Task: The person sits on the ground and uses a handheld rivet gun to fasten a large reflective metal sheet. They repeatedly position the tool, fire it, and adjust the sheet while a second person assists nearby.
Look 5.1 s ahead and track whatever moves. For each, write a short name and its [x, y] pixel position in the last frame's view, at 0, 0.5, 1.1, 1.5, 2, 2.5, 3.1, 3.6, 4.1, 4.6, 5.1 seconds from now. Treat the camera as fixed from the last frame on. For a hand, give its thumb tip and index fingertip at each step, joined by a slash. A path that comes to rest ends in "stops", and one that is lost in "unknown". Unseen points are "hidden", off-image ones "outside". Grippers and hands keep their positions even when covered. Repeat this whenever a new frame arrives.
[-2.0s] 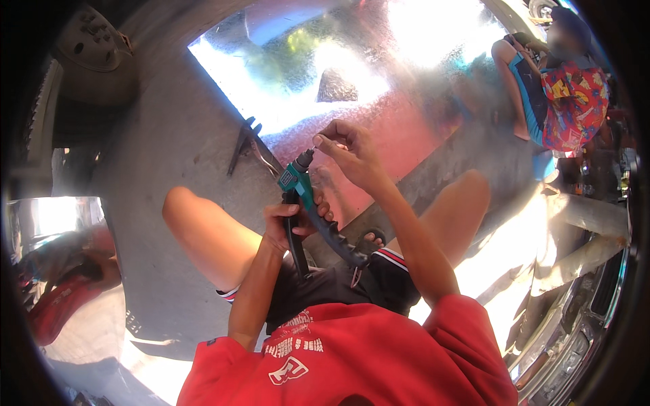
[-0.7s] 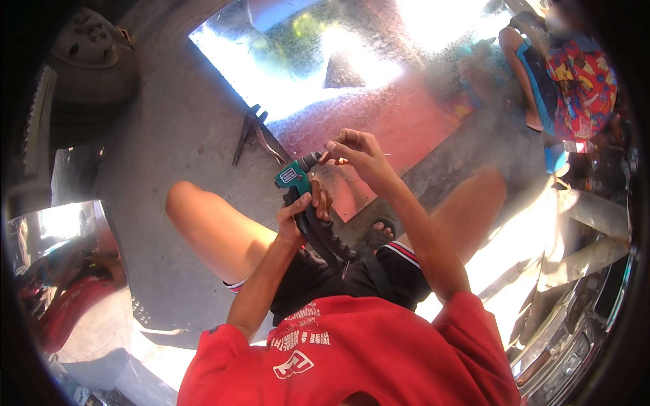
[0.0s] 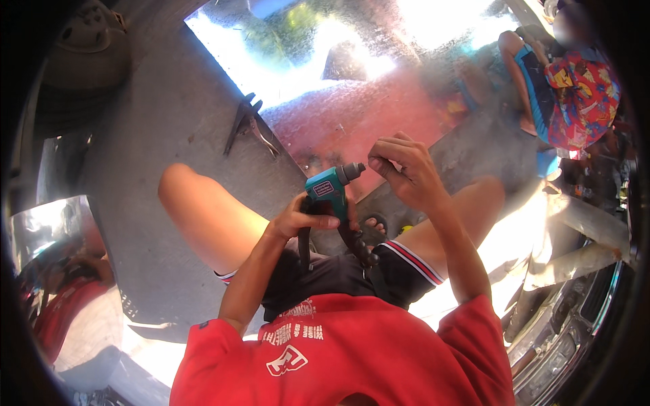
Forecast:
green and black hand rivet gun: [331, 205] [342, 200] [352, 184] [354, 196] [340, 202] [327, 212] [338, 206] [341, 206] [341, 207] [335, 211] [334, 206]
small silver blind rivet: [362, 152] [376, 166] hidden hidden hidden hidden hidden hidden hidden hidden hidden
left hand: [334, 227]/[350, 209] [345, 224]/[359, 204] [368, 175]/[364, 191] [367, 184]/[360, 203] [336, 196]/[357, 197] [338, 223]/[354, 221] [339, 218]/[356, 215] [340, 216]/[360, 212] [341, 220]/[363, 217] [325, 223]/[351, 218] [315, 225]/[344, 220]
right hand: [372, 163]/[377, 161] [378, 166]/[378, 162] [369, 214]/[370, 197] [373, 212]/[373, 202] [354, 219]/[357, 203] [327, 233]/[334, 223] [342, 222]/[351, 215] [340, 219]/[354, 211] [333, 221]/[347, 216] [323, 228]/[343, 220] [324, 224]/[342, 219]

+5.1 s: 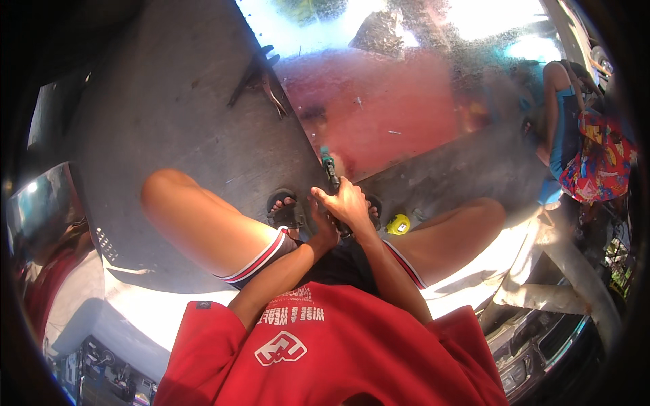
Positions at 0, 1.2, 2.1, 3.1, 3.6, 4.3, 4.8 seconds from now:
left hand: [310, 196]/[340, 195] [337, 215]/[348, 215] [325, 189]/[354, 195] [321, 184]/[352, 191] [319, 184]/[350, 191] [328, 175]/[360, 188] [332, 169]/[348, 183]
right hand: [320, 197]/[339, 195] [325, 192]/[335, 198] [322, 193]/[340, 193] [314, 196]/[337, 189] [308, 196]/[332, 185] [316, 189]/[350, 182] [333, 216]/[348, 198]

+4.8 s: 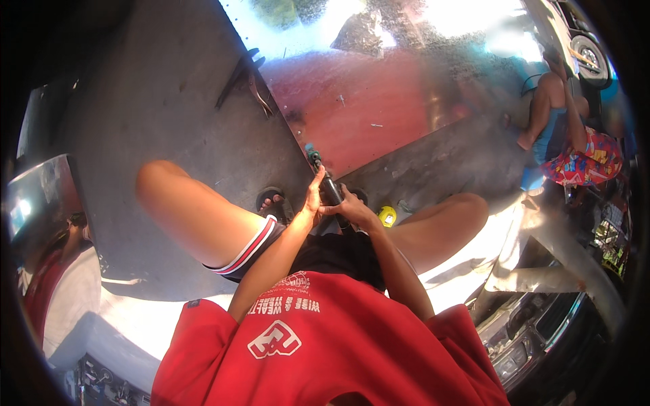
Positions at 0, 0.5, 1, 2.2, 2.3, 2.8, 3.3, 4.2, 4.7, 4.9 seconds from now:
green and black hand rivet gun: [326, 183] [309, 177] [301, 183] [298, 180] [299, 180] [303, 180] [309, 183] [303, 180] [310, 184] [310, 183]
left hand: [318, 165]/[333, 178] [328, 179]/[320, 188] [316, 179]/[308, 188] [316, 179]/[306, 190] [317, 180]/[308, 191] [315, 177]/[304, 192] [325, 169]/[316, 179] [317, 176]/[309, 190] [324, 167]/[317, 175] [323, 163]/[313, 172]
right hand: [321, 210]/[335, 193] [309, 216]/[315, 212] [299, 219]/[305, 199] [303, 217]/[296, 209] [301, 220]/[298, 205] [303, 211]/[311, 198] [324, 190]/[306, 202] [303, 215]/[312, 198] [313, 203]/[304, 197] [320, 199]/[304, 199]

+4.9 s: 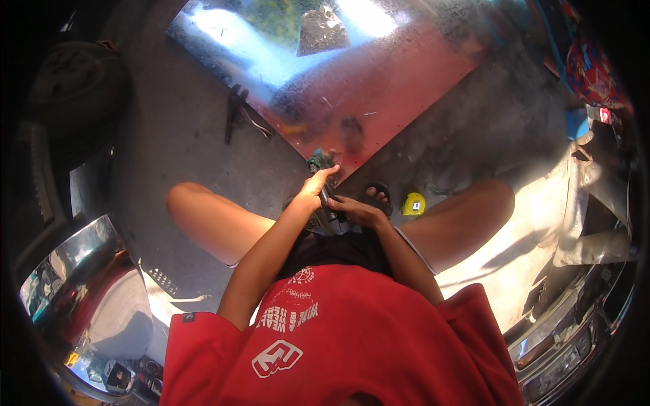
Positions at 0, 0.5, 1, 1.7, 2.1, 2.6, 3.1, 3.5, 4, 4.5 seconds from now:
green and black hand rivet gun: [324, 188] [321, 183] [321, 187] [273, 119] [230, 137] [236, 161] [265, 192] [257, 212] [273, 163] [263, 171]
left hand: [333, 166]/[330, 176] [337, 182]/[331, 192] [332, 181]/[327, 195] [281, 124]/[292, 120] [214, 115]/[246, 127] [239, 166]/[250, 161] [268, 195]/[279, 187] [264, 212]/[272, 203] [299, 167]/[282, 149] [305, 184]/[277, 152]
right hand: [327, 202]/[322, 204] [321, 222]/[324, 204] [321, 215]/[329, 208] [315, 189]/[316, 139] [345, 82]/[347, 74] [324, 117]/[322, 111] [275, 124]/[267, 114] [280, 107]/[278, 100] [295, 206]/[293, 157] [297, 208]/[290, 149]

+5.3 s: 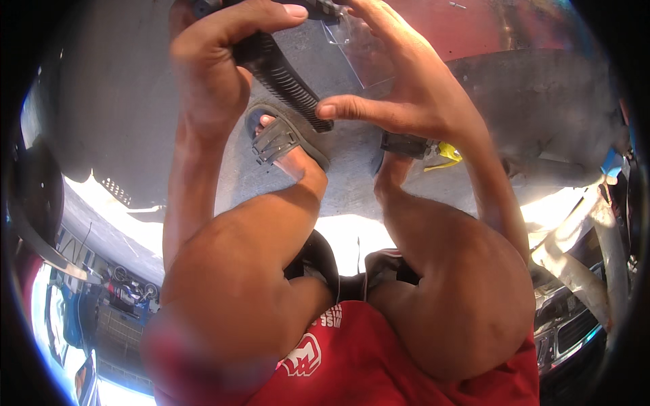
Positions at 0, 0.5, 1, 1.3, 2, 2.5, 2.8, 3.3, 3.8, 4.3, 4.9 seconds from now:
green and black hand rivet gun: [259, 36] outside outside [284, 401] [266, 299] [170, 224] [182, 153] [380, 147] [362, 139] [367, 124] [372, 106]
left hand: [255, 36]/outside outside outside outside/[284, 381] [264, 319]/[263, 292] [182, 238]/[194, 209] [178, 137]/[197, 83] [360, 138]/[352, 100] [346, 149]/[341, 113] [369, 140]/[355, 100] [389, 89]/[379, 92]
right hand: [339, 100]/outside outside [475, 338]/[475, 325] [401, 323]/[406, 304] [428, 357]/[429, 353] [587, 352]/[597, 331] unknown

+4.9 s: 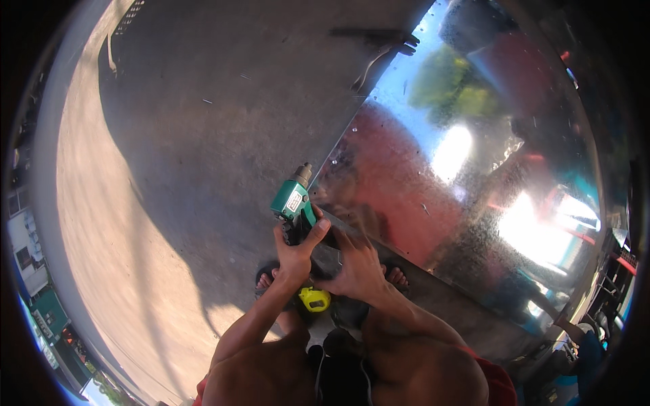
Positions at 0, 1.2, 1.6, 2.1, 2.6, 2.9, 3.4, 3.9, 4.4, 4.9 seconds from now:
green and black hand rivet gun: [300, 215] [328, 201] [310, 203] [307, 213] [318, 232] [317, 233] [318, 244] [320, 270] [305, 252] [311, 237]
small silver blind rivet: hidden hidden [406, 84] [403, 86] [345, 157] [347, 161] [352, 186] [348, 229] [304, 203] [310, 192]
left hand: [326, 218]/[316, 212] [357, 218]/[336, 197] [343, 231]/[328, 192] [305, 230]/[327, 204] [301, 249]/[334, 230] [298, 250]/[329, 233] [308, 258]/[334, 249] [338, 294]/[342, 276] [314, 272]/[326, 248] [323, 243]/[329, 235]
right hand: [318, 277]/[333, 232] [336, 243]/[342, 211] [323, 265]/[346, 209] [402, 88]/[407, 88] [346, 168]/[340, 155] [344, 173]/[341, 161] [353, 193]/[352, 187] [355, 230]/[358, 226] [341, 241]/[337, 236] [341, 251]/[340, 239]

